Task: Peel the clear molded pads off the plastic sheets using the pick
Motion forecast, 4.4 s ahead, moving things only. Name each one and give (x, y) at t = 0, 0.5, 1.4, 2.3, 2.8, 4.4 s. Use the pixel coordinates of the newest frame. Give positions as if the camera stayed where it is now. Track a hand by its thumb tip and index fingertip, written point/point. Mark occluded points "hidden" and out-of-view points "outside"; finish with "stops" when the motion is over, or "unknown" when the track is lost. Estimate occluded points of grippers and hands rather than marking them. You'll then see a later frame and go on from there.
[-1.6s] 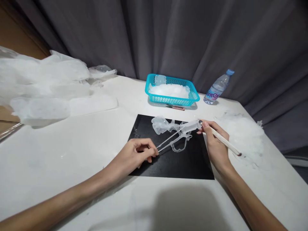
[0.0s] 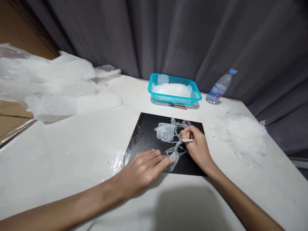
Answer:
white flat pick: (187, 140) (193, 153) (181, 151) (184, 155) (188, 147) hidden
clear molded pad: (169, 161) (163, 148) (158, 151) (163, 158) (160, 150) (162, 153)
left hand: (164, 160)/(164, 166) (165, 143)/(156, 141) (171, 153)/(165, 149) (166, 161)/(165, 166) (163, 147)/(162, 146) (165, 147)/(162, 148)
right hand: (183, 133)/(185, 139) (182, 137)/(178, 129) (179, 141)/(173, 139) (171, 145)/(173, 154) (177, 140)/(183, 123) unknown

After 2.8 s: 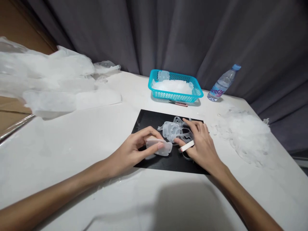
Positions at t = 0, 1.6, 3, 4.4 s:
white flat pick: (188, 145) hidden (181, 133) hidden
red-handled thread snips: (179, 103) (179, 103) (180, 117) (163, 144)
clear molded pad: (159, 147) (162, 151) (156, 147) (152, 146)
left hand: (163, 144)/(162, 143) (164, 144)/(162, 145) (161, 141)/(158, 141) (156, 142)/(153, 141)

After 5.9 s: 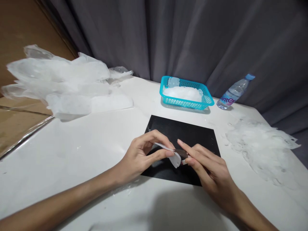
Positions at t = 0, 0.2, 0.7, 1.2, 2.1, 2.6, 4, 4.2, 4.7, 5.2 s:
red-handled thread snips: (184, 153) (184, 154) (183, 153) (186, 155) (194, 122) (196, 116) (199, 117) stops
clear molded pad: (171, 155) (171, 155) (171, 154) (171, 155) (166, 148) (165, 146) (170, 143) (169, 143) (170, 145) (171, 149)
left hand: (173, 152)/(170, 151) (173, 152)/(170, 150) (173, 151)/(169, 149) (172, 150)/(169, 149) (173, 140)/(173, 139) (169, 134)/(172, 134) (167, 134)/(171, 130) (156, 119)/(171, 128) (146, 114)/(170, 128) (171, 148)/(175, 134)
right hand: (190, 159)/(179, 139) (190, 158)/(178, 139) (187, 158)/(177, 139) (186, 157)/(175, 141) (194, 123)/(189, 118) (194, 116)/(194, 114) (197, 117)/(198, 117) (197, 116)/(198, 116) (196, 116)/(198, 117) (195, 116)/(196, 116)

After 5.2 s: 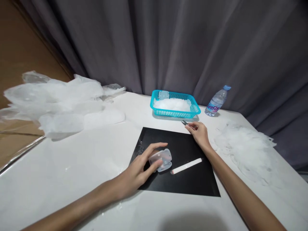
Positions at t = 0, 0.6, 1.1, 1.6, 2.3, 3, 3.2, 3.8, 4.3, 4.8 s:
clear molded pad: (161, 160) (162, 96) hidden hidden hidden hidden hidden hidden hidden hidden
clear plastic sheet of molded pads: (104, 117) (104, 117) (104, 117) (98, 116) (125, 119) (145, 158) (146, 156) (147, 134) (158, 172) (159, 171)
left hand: (161, 159)/(165, 145) (166, 95)/(162, 90) (161, 107)/(158, 101) (128, 120)/(120, 111) (130, 112)/(128, 125) (154, 135)/(149, 136) (161, 142)/(160, 147) (147, 123)/(150, 124) (166, 145)/(167, 131) (163, 139)/(166, 134)
right hand: (185, 125)/(187, 125) (184, 124)/(184, 125) (184, 124)/(183, 124) (185, 126)/(184, 125) (181, 128)/(180, 126) (169, 148)/(173, 157) (167, 149)/(167, 154) (165, 155)/(161, 154) (160, 155)/(164, 151) (174, 147)/(172, 153)

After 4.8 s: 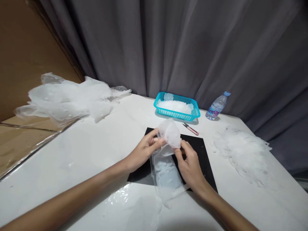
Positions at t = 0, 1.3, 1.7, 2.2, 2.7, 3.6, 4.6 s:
white flat pick: (182, 189) (182, 189) (182, 189) (191, 188) (186, 172) (188, 172) (201, 148)
clear plastic sheet of molded pads: (167, 162) (176, 171) (161, 175) (154, 171) (159, 170) (169, 171) (167, 170)
right hand: (177, 146)/(175, 151) (177, 143)/(168, 135) (186, 152)/(181, 149) (193, 184)/(200, 185) (183, 153)/(174, 162) (186, 184)/(189, 178) (186, 147)/(186, 150)

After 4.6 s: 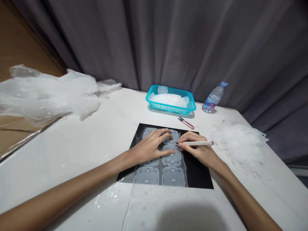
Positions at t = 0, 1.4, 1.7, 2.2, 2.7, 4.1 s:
white flat pick: (196, 144) (194, 149) (191, 152) (190, 159) (191, 153) (182, 146)
clear molded pad: (171, 136) (171, 136) (171, 136) (171, 136) (171, 136) (167, 144)
left hand: (175, 152)/(174, 139) (175, 155)/(173, 139) (175, 154)/(173, 139) (176, 155)/(173, 138) (175, 154)/(172, 126) (172, 140)/(170, 138)
right hand: (180, 143)/(180, 147) (181, 148)/(178, 150) (178, 149)/(175, 151) (179, 154)/(173, 151) (179, 142)/(171, 139) (176, 135)/(169, 135)

